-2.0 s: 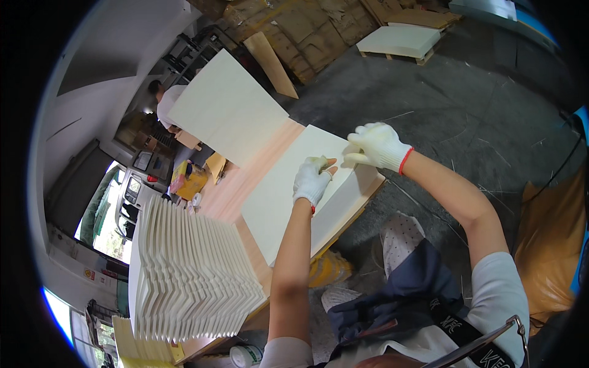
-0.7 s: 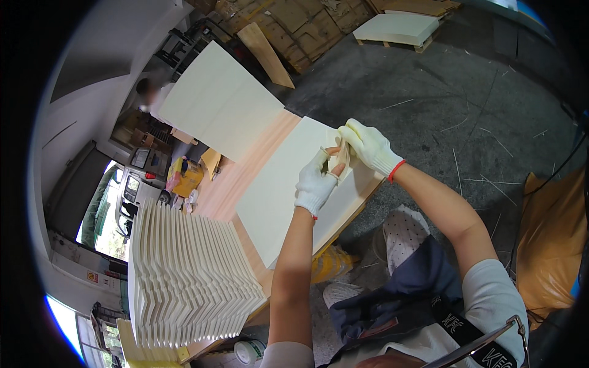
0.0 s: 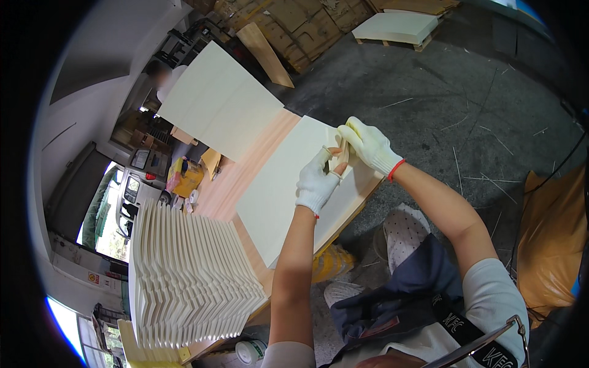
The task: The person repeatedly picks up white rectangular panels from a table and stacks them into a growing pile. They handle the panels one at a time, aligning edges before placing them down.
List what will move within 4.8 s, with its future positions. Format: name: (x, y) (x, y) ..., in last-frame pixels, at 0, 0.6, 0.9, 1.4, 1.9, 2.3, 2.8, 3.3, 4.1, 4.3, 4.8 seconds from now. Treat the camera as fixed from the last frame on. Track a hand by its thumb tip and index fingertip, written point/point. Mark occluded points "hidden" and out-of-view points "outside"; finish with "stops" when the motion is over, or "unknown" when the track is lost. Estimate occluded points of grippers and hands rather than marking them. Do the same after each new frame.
left hand: (342, 166)/(337, 151) (336, 161)/(340, 144) (337, 161)/(340, 147) (344, 166)/(345, 148) (339, 156)/(338, 136) (339, 158)/(336, 145) (340, 160)/(338, 143) (340, 158)/(340, 143) (339, 159)/(343, 146) stops
right hand: (341, 128)/(349, 134) (348, 125)/(355, 133) (355, 147)/(364, 140) (352, 133)/(361, 136) (352, 154)/(362, 140) (345, 132)/(349, 138) (346, 133)/(348, 138) (346, 133)/(350, 137) (357, 149)/(366, 143) (349, 142)/(354, 138) (350, 134)/(354, 138)

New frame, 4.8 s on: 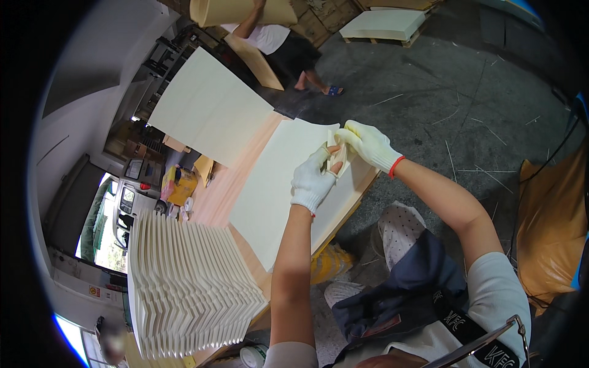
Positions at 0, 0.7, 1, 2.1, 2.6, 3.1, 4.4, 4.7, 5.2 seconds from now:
bunch of white rectangular sheets: (280, 186) (281, 176) (277, 179) (280, 182) (281, 182) (281, 182) (281, 182) (281, 184) (312, 212)
left hand: (340, 165)/(335, 149) (329, 162)/(327, 144) (329, 159)/(324, 143) (337, 167)/(333, 153) (330, 163)/(334, 150) (332, 163)/(334, 149) (335, 164)/(332, 137) (314, 224)/(306, 214) (288, 274)/(301, 257)
right hand: (341, 134)/(345, 138) (344, 155)/(356, 146) (335, 144)/(341, 140) (340, 134)/(342, 137) (340, 135)/(343, 137) (341, 139)/(350, 138) (349, 124)/(347, 125) (310, 175)/(307, 174) (370, 198)/(359, 192)

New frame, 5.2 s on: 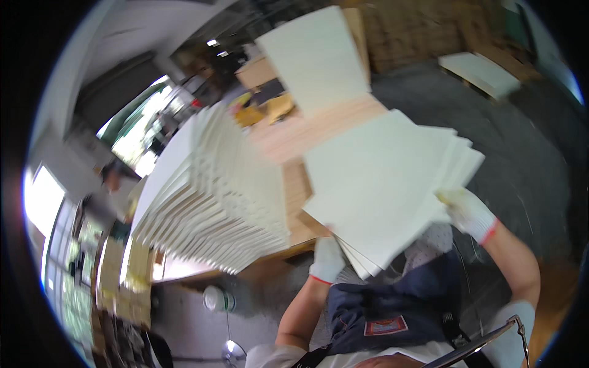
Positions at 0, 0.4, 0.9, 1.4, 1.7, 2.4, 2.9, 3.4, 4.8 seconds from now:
bunch of white rectangular sheets: (382, 184) (272, 149) (156, 147) (167, 157) (167, 158) (177, 149) stops
left hand: (333, 225)/(348, 218) (265, 247)/(252, 230) (151, 171)/(153, 168) (151, 176)/(152, 174) (147, 178)/(153, 174) (379, 183)/(384, 165) (409, 155)/(410, 150) (414, 159)/(415, 147) (417, 159)/(420, 145)
right hand: (439, 193)/(430, 186) (384, 127)/(371, 124) (173, 134)/(182, 142) (175, 142)/(181, 152) (174, 145)/(182, 150) (445, 138)/(447, 142) (425, 147)/(436, 143) (433, 131)/(433, 141) (432, 132)/(433, 141)

